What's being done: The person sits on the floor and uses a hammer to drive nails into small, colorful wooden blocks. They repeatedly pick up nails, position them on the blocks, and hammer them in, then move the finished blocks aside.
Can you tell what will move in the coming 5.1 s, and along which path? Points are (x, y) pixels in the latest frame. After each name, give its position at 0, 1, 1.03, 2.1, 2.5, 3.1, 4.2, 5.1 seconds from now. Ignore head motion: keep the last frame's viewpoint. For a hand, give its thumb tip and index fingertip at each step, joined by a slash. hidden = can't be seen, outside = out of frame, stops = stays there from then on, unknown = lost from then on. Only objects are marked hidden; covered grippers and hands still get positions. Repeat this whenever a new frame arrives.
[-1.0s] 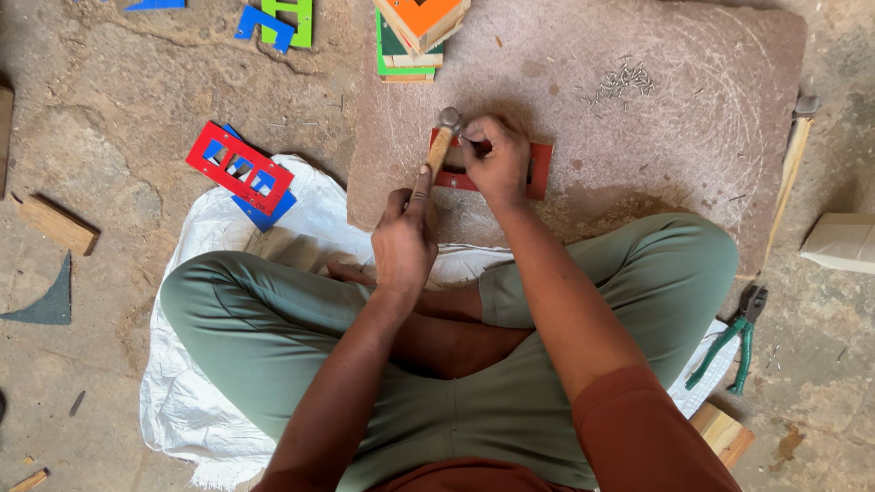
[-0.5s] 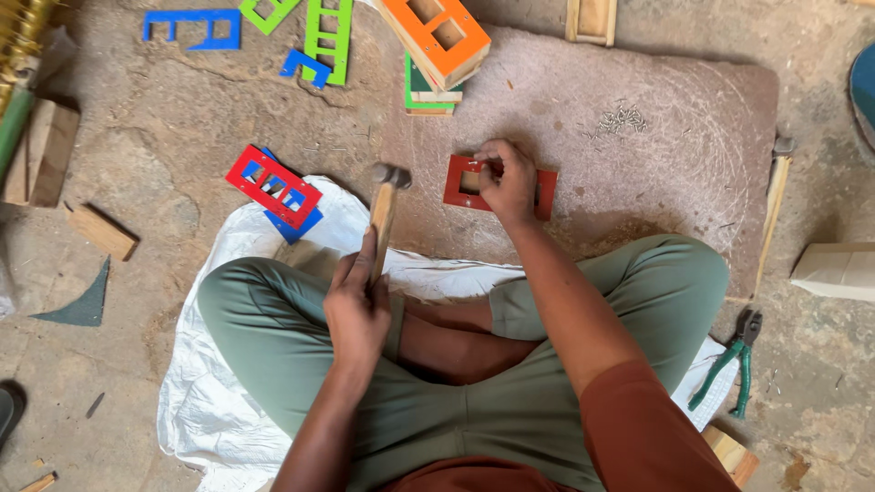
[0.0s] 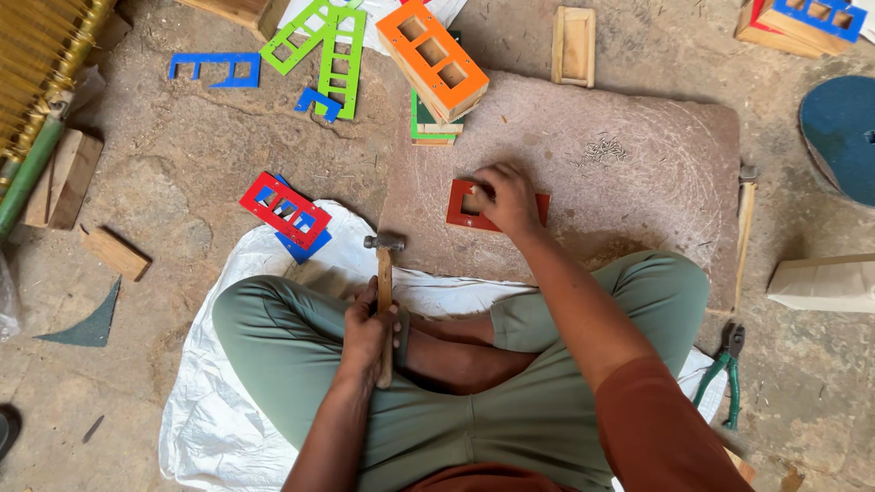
wooden-handled hammer: (386, 294) (391, 295) (391, 295) (407, 304) (408, 340) (394, 261) (398, 305) (398, 305)
dark red three-hole plate: (498, 208) (502, 209) (502, 209) (323, 150) (312, 165) stops
bright red three-hole plate: (284, 209) (284, 209) (284, 209) (284, 209) (266, 207) (501, 219) stops
left hand: (396, 308)/(380, 277) (403, 304)/(389, 275) (403, 304)/(389, 275) (409, 296)/(398, 266) (411, 293)/(406, 278) (430, 300)/(408, 238) (447, 222)/(455, 174) (453, 226)/(455, 170)
right hand: (478, 190)/(479, 178) (550, 161)/(552, 147) (561, 159)/(564, 142) (291, 211)/(291, 167) (295, 233)/(280, 191) (524, 248)/(520, 204) (543, 246)/(551, 192) (538, 250)/(553, 195)

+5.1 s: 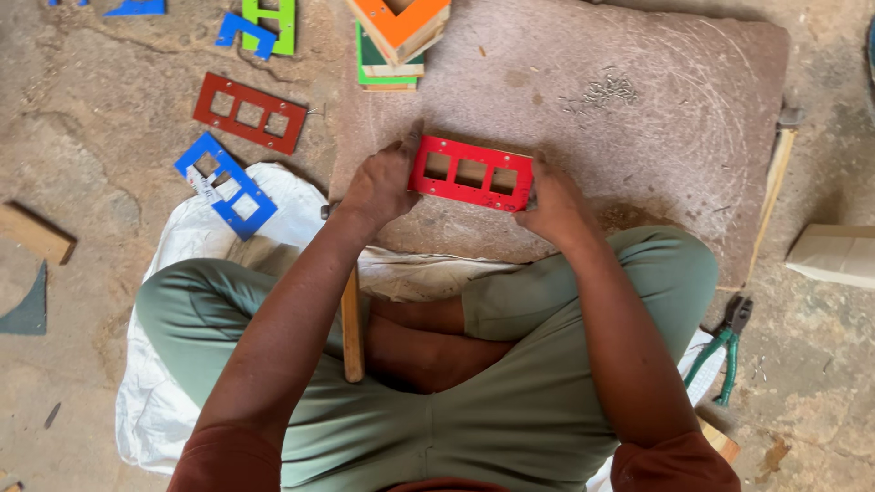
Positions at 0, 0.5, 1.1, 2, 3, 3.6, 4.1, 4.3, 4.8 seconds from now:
wooden-handled hammer: (350, 294) (350, 294) (350, 294) (350, 294) (350, 294) (350, 294) (350, 294) (350, 294) (349, 263)
left hand: (417, 191)/(416, 122) (414, 185)/(410, 140) (410, 197)/(413, 133) (412, 202)/(407, 136) (411, 202)/(409, 135) (408, 200)/(403, 133) (410, 201)/(396, 123) (403, 204)/(384, 124) (356, 296)/(335, 245)
right hand: (518, 217)/(540, 149) (520, 218)/(541, 148) (520, 215)/(540, 146) (522, 214)/(536, 141) (521, 212)/(538, 138) (516, 210)/(534, 136) (514, 209)/(538, 129) (546, 163)/(564, 113) (599, 91)/(604, 84)

